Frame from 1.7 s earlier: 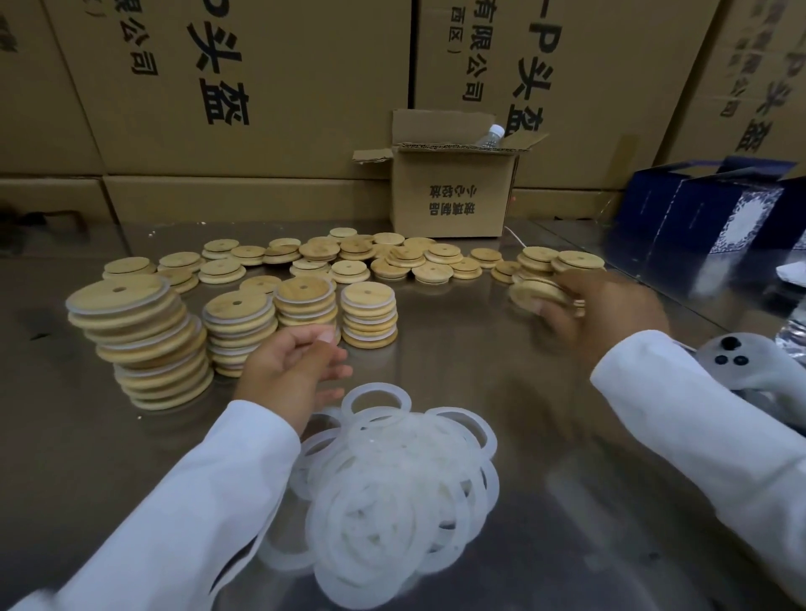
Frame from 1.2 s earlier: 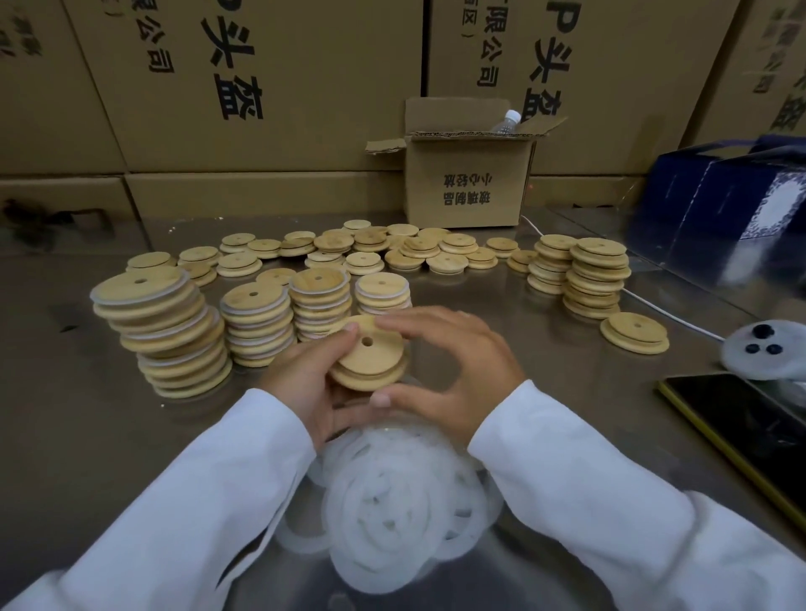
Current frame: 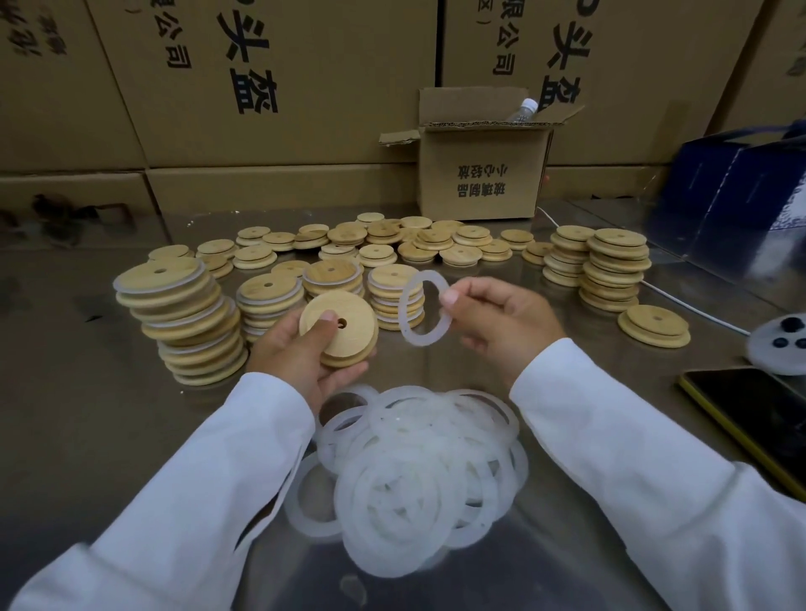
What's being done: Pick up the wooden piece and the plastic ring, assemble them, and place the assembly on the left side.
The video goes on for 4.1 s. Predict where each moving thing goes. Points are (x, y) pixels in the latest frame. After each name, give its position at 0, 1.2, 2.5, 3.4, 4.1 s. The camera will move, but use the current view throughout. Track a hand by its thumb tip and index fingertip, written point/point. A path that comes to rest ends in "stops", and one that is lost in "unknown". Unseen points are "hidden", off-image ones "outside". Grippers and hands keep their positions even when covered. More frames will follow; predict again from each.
round wooden lid with hole: (339, 328) (396, 347) (396, 323) (384, 324) (390, 356)
translucent plastic ring: (424, 307) (397, 342) (395, 321) (383, 324) (389, 356)
left hand: (334, 312)/(340, 298) (375, 316)/(403, 320) (385, 319)/(387, 304) (383, 318)/(386, 293) (399, 335)/(403, 324)
right hand: (436, 296)/(438, 299) (415, 316)/(417, 324) (422, 311)/(430, 320) (413, 299)/(416, 307) (414, 320)/(415, 328)

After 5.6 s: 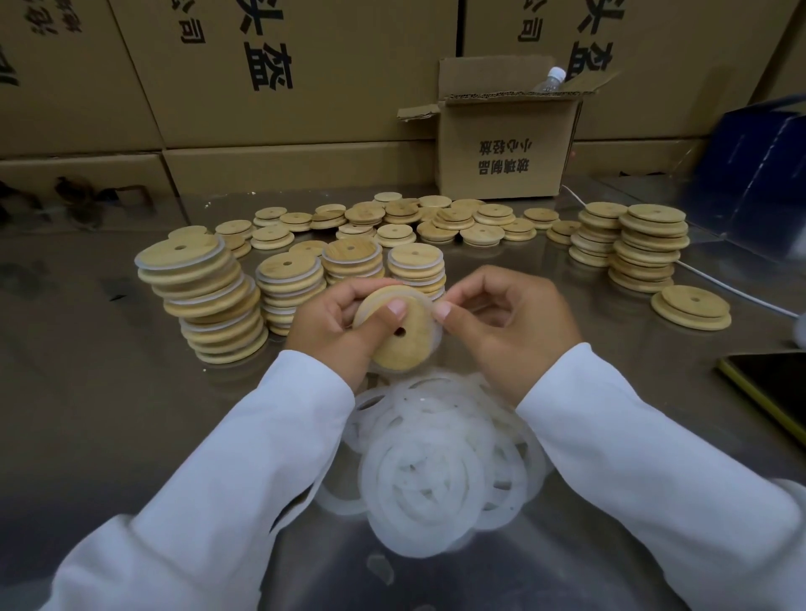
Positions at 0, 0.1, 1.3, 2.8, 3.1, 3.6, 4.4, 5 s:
round wooden lid with hole: (398, 329) (390, 323) (406, 328) (427, 266) (419, 239) (411, 244) stops
translucent plastic ring: (399, 329) (391, 323) (406, 328) (427, 268) (419, 240) (411, 246) stops
round wooden lid with hole: (691, 306) (691, 306) (691, 306) (691, 306) (691, 306) (648, 286) (587, 258) (395, 311)
left hand: (401, 303)/(404, 285) (394, 298)/(395, 282) (405, 307)/(405, 287) (394, 291)/(386, 272) (383, 282)/(386, 277) (389, 281)/(392, 280) (393, 290)/(403, 287) (391, 292)/(403, 293)
right hand: (431, 305)/(438, 315) (426, 315)/(435, 323) (435, 306)/(437, 315) (450, 258)/(448, 249) (429, 227)/(442, 239) (578, 215)/(586, 229) (558, 275)/(578, 225) (452, 320)/(449, 310)

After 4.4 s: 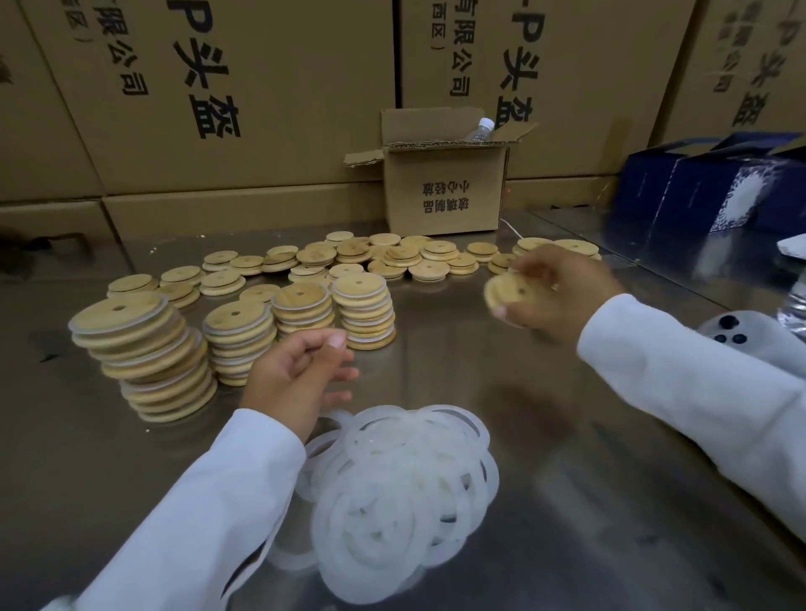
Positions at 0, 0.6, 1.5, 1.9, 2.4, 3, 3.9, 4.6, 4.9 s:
round wooden lid with hole: (513, 296) (336, 361) (360, 379) (359, 375) (346, 370) (346, 362) (349, 367) (339, 358) (341, 361)
translucent plastic ring: hidden hidden (370, 368) (366, 366) (359, 356) (358, 351) (360, 362) (354, 350) (354, 356)
left hand: (339, 336)/(348, 333) (337, 338)/(348, 338) (334, 323)/(367, 334) (356, 342)/(371, 336) (341, 337)/(356, 329) (342, 334)/(358, 323) (359, 347)/(360, 342) (343, 339)/(353, 325) (352, 344)/(354, 338)
right hand: (491, 310)/(506, 264) (398, 360)/(394, 350) (386, 347)/(386, 352) (383, 338)/(388, 344) (390, 333)/(390, 345) (386, 340)/(389, 346) (387, 330)/(392, 344) (384, 329)/(384, 342) (380, 336)/(391, 332)

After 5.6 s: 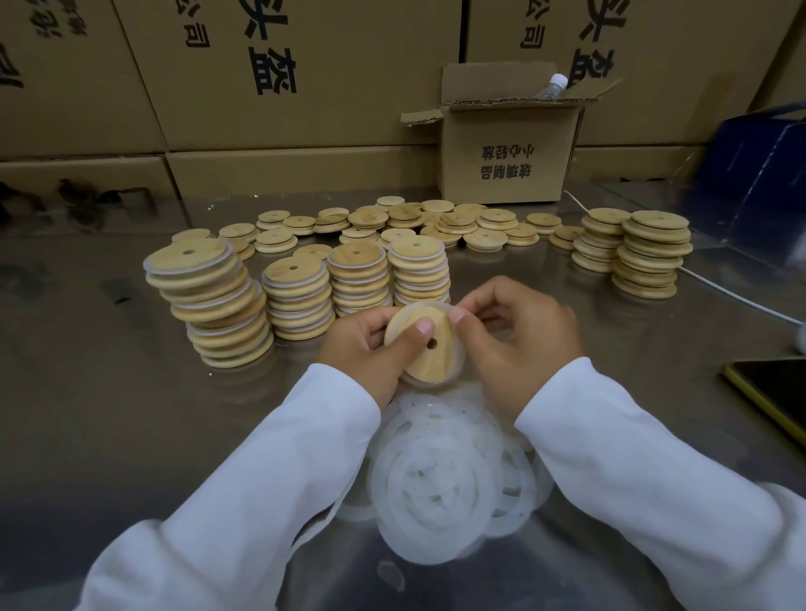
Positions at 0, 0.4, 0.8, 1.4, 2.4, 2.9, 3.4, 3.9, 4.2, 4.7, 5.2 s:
round wooden lid with hole: (424, 343) (423, 329) (426, 323) (428, 326) (418, 330) (414, 337) (409, 327) (500, 309) (479, 291) stops
translucent plastic ring: (426, 343) (425, 329) (428, 323) (428, 327) (419, 330) (417, 337) (409, 328) (500, 310) (479, 292) stops
round wooden lid with hole: (657, 224) (657, 224) (657, 224) (657, 224) (657, 224) (657, 224) (657, 224) (657, 224) (657, 224) (652, 220) (629, 190)
left hand: (429, 321)/(436, 316) (416, 308)/(427, 296) (424, 302)/(424, 289) (415, 311)/(416, 305) (405, 303)/(413, 300) (407, 305)/(416, 301) (399, 296)/(409, 293) (408, 295)/(412, 284) (405, 289)/(409, 284) (407, 300)/(412, 291) (406, 303)/(414, 295)
right hand: (450, 307)/(454, 317) (455, 295)/(453, 307) (449, 298)/(452, 302) (447, 303)/(454, 311) (447, 308)/(450, 317) (447, 306)/(449, 316) (439, 315)/(445, 313) (516, 295)/(521, 292) (496, 284)/(511, 295) (627, 218)/(663, 199) (595, 197)/(625, 166)

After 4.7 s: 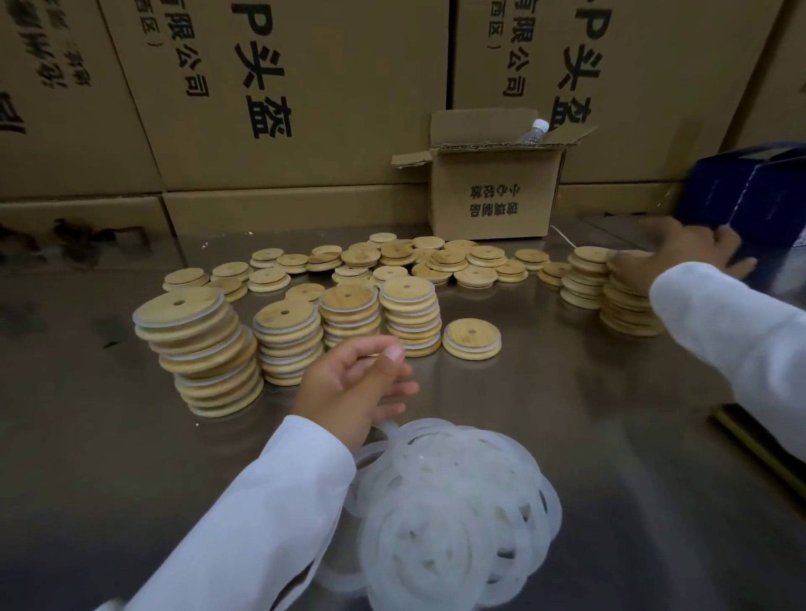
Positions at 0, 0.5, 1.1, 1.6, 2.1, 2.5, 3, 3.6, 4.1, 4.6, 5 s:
round wooden lid with hole: (633, 263) (611, 239) (392, 383) (390, 380) (387, 376) (414, 396) (426, 403) (417, 403) (414, 404) (411, 381) (416, 405)
translucent plastic ring: hidden hidden hidden hidden (446, 429) (429, 395) (434, 380) (427, 376) (426, 378) (418, 356) (422, 381)
left hand: (397, 347)/(402, 338) (396, 351)/(405, 341) (387, 347)/(393, 352) (379, 348)/(386, 347) (377, 346)/(383, 347) (394, 346)/(411, 354) (411, 351)/(434, 350) (410, 354)/(428, 354) (402, 347)/(423, 348) (398, 342)/(412, 334) (414, 361)/(426, 356)
right hand: (611, 258)/(644, 240) (578, 240)/(605, 211) (405, 411)/(408, 329) (453, 428)/(455, 429) (438, 406)/(440, 412) (441, 366)/(432, 362) (447, 344)/(447, 346) (452, 341)/(448, 350) (448, 345)/(445, 354) (448, 348)/(450, 354) (442, 351)/(446, 359)

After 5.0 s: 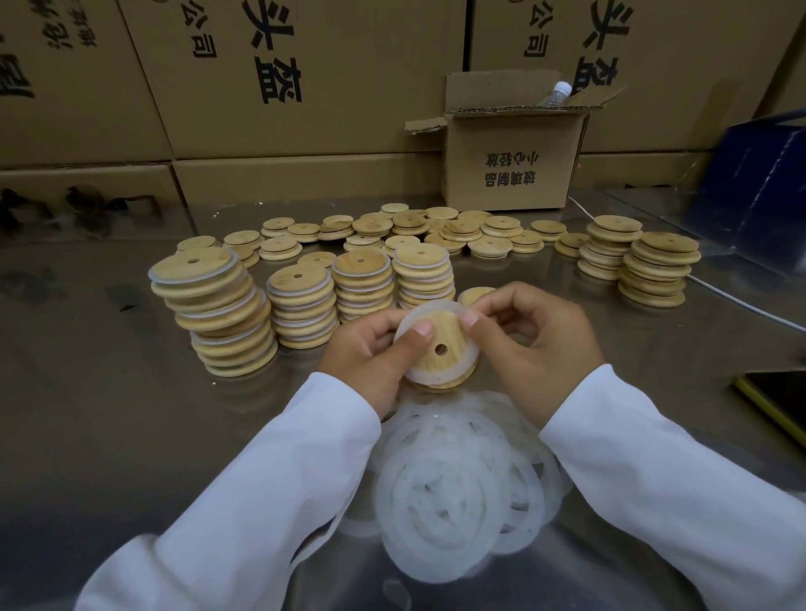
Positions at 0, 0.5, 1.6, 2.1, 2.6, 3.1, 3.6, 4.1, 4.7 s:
round wooden lid with hole: (438, 348) (431, 326) (438, 331) (426, 322) (429, 336) (422, 334) (428, 349) (420, 341) (430, 347)
translucent plastic ring: (437, 343) (433, 321) (439, 331) (426, 322) (431, 336) (423, 334) (429, 349) (421, 341) (433, 347)
left hand: (429, 323)/(442, 318) (417, 310)/(429, 300) (430, 321)/(440, 307) (425, 318)/(425, 302) (441, 333)/(448, 313) (432, 325)/(436, 308) (437, 327)/(440, 320) (423, 317)/(430, 311) (425, 327)/(434, 316)

